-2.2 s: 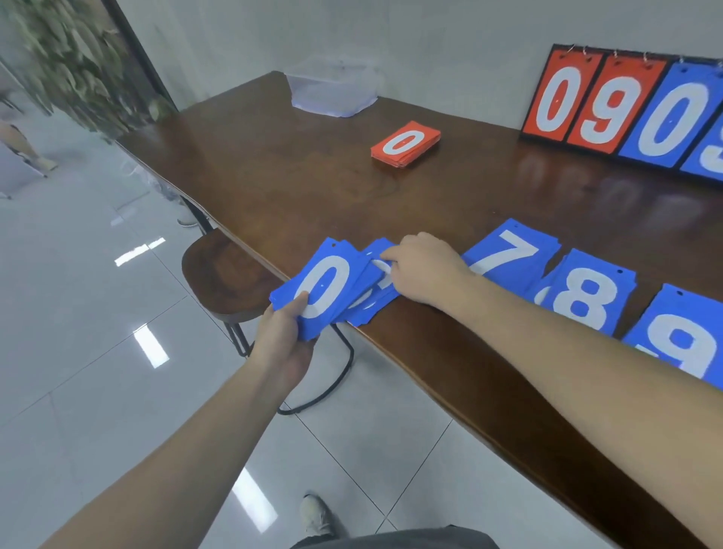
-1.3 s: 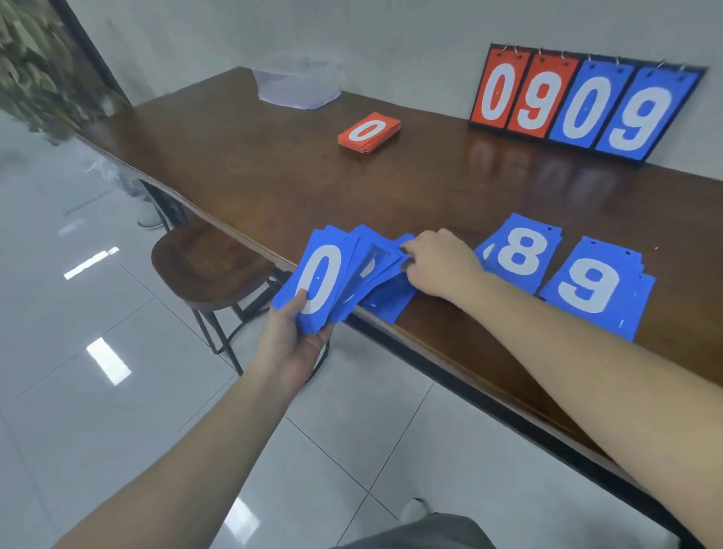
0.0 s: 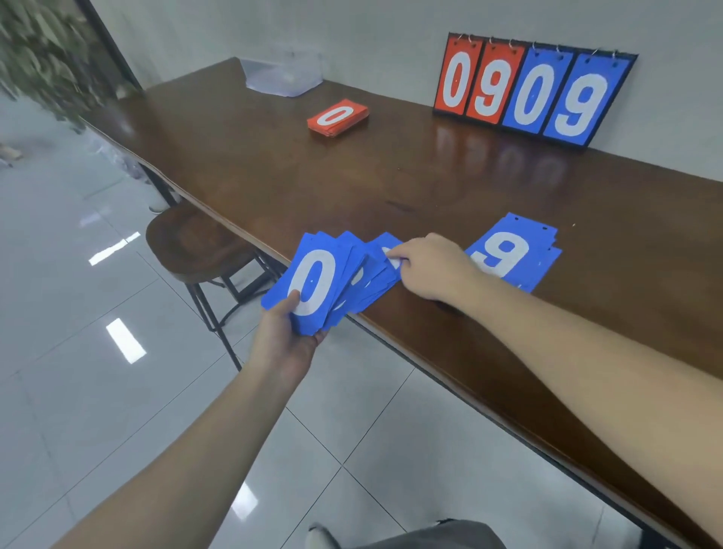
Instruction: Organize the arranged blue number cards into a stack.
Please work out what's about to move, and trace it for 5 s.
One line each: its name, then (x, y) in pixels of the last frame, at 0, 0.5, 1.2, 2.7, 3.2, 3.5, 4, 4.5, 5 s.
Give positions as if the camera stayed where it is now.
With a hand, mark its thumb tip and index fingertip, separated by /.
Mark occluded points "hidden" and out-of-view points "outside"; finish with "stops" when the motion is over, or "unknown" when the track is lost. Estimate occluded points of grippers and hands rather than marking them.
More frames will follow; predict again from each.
stack of blue number cards with 0 on top: (317, 282) (331, 285) (331, 290) (398, 270) (394, 273) (397, 270) (373, 264) (303, 222) (353, 154)
blue number 9 cards: (508, 254) (495, 265) (409, 269) hidden hidden hidden hidden hidden hidden
left hand: (304, 292)/(307, 280) (316, 300)/(320, 292) (315, 302)/(317, 288) (379, 273)/(365, 233) (381, 278)/(359, 222) (387, 276)/(372, 229) (354, 270)/(350, 230) (280, 240)/(268, 217) (306, 163)/(303, 155)
right hand: (410, 261)/(386, 252) (483, 251)/(484, 226) (428, 283)/(414, 264) (443, 228)/(444, 236) (430, 230)/(430, 247) (430, 228)/(436, 244) (406, 200)/(421, 234) (303, 223)/(309, 212) (356, 146)/(366, 140)

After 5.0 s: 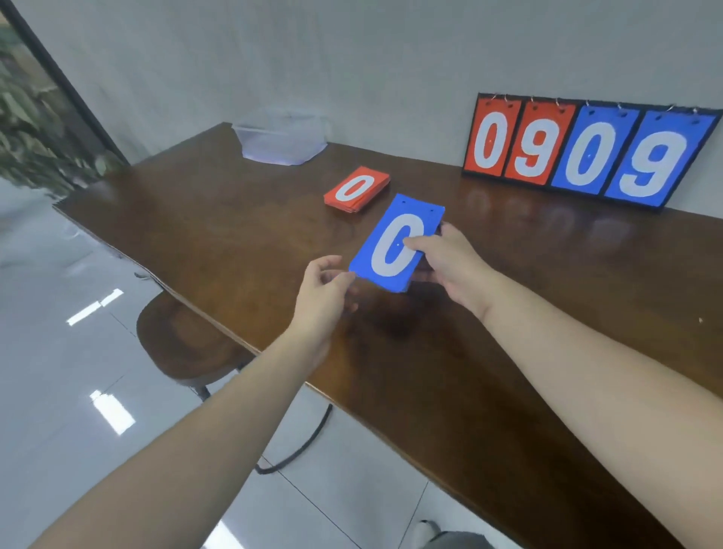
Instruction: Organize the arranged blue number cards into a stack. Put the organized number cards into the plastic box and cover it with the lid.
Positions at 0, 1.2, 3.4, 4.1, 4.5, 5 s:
stack of blue number cards with 0 on top: (396, 243) (413, 216) (413, 216) (413, 216) (407, 220) (400, 219)
clear plastic box: (280, 138) (280, 138) (330, 258) (335, 266) stops
left hand: (350, 270)/(342, 258) (249, 163)/(251, 155) (285, 203)/(287, 215) (384, 166)/(385, 175) (399, 179)/(402, 186) (384, 180)/(392, 188)
right hand: (406, 239)/(413, 227) (315, 149)/(324, 141) (370, 221)/(382, 244) (416, 191)/(442, 199) (413, 189)/(420, 202) (398, 193)/(407, 202)

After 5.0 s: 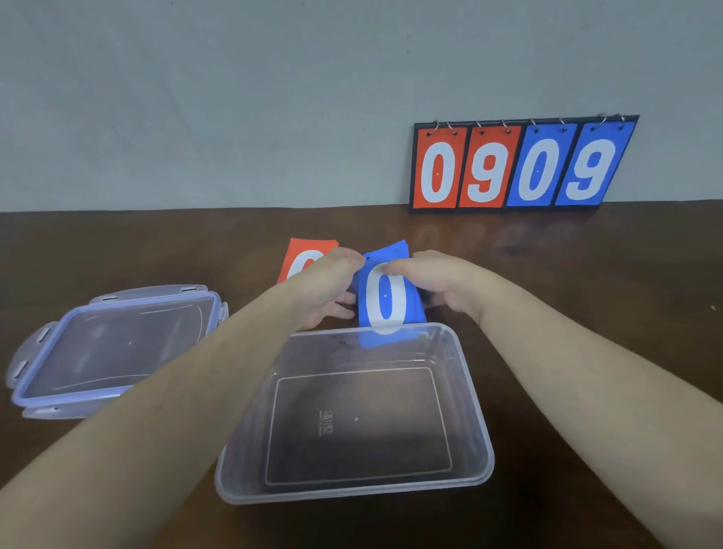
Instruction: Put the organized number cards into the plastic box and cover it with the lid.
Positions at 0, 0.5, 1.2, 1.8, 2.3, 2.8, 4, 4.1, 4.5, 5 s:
stack of blue number cards with 0 on top: (387, 297) (399, 258) (403, 368) (412, 419) (427, 431) (431, 438) stops
left hand: (362, 260)/(365, 262) (350, 234)/(341, 218) (392, 334)/(381, 295) (415, 368)/(414, 379) (419, 376)/(401, 388) (340, 305)/(316, 333) (289, 261)/(286, 263) (286, 266)/(281, 266) (299, 266)/(289, 264) (297, 268)/(288, 262)
right hand: (382, 269)/(389, 273) (398, 236)/(403, 219) (402, 322)/(415, 253) (424, 363)/(416, 332) (434, 368)/(439, 348) (398, 310)/(394, 295) (301, 265)/(320, 260) (309, 267)/(326, 258) (299, 268)/(318, 260) (293, 268)/(313, 254)

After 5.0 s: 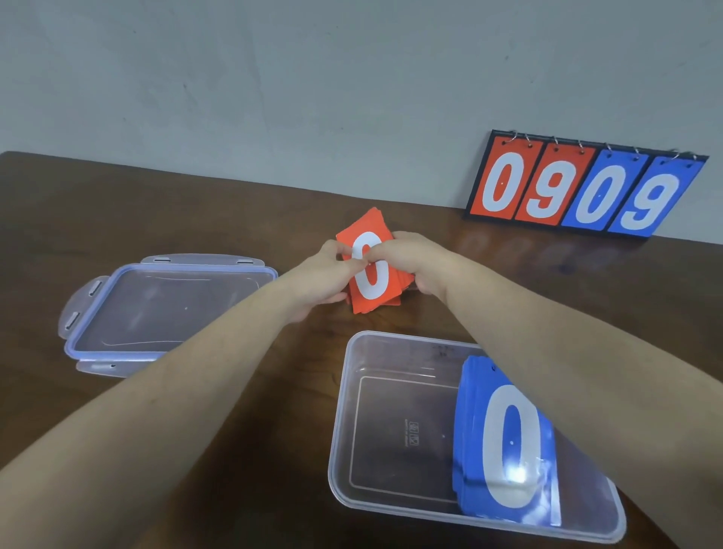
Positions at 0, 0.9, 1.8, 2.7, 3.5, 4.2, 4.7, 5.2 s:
stack of red number cards: (371, 263) (381, 249) (422, 370) (409, 425) (405, 420) stops
clear lid with blue rim: (172, 310) (172, 310) (172, 310) (172, 310) (172, 310) (184, 311) (168, 303) (267, 263)
left hand: (367, 256)/(351, 249) (365, 245)/(341, 232) (443, 333)/(420, 293) (363, 352)/(379, 344) (365, 338)/(383, 342) (169, 391)/(182, 349) (110, 340)/(121, 333) (96, 241)/(76, 208)
right hand: (360, 256)/(375, 245) (372, 241)/(395, 213) (441, 334)/(441, 262) (431, 387)/(418, 341) (410, 378)/(410, 332) (232, 356)/(219, 334) (203, 332)/(201, 329) (376, 219)/(365, 219)

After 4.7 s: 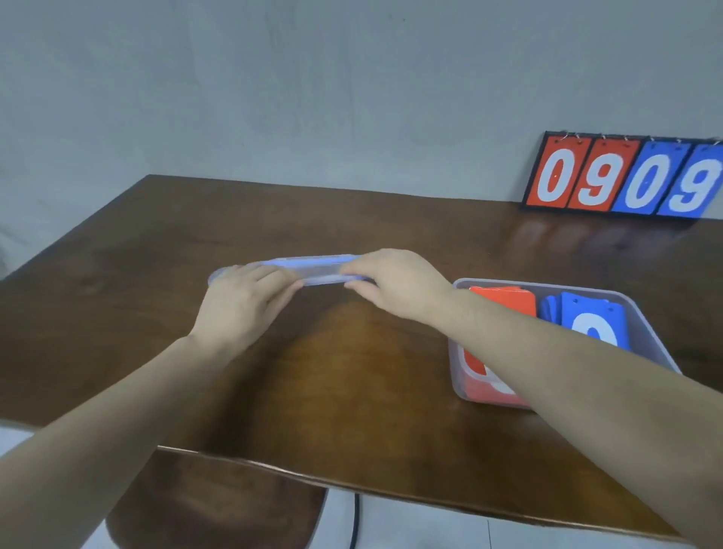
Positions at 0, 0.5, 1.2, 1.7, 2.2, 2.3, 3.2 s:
clear lid with blue rim: (303, 271) (394, 230) (523, 308) (523, 328) (526, 330) (524, 329) (515, 317)
left hand: (295, 280)/(291, 281) (324, 199)/(310, 180) (465, 288)/(450, 287) (468, 297)/(454, 308) (466, 298)/(437, 334) (463, 299)/(433, 342) (571, 373)/(573, 343)
right hand: (350, 278)/(343, 280) (498, 177)/(496, 174) (653, 290)/(647, 326) (649, 319)/(647, 339) (652, 324)/(674, 357) (649, 320)/(657, 358) (558, 276)/(514, 258)

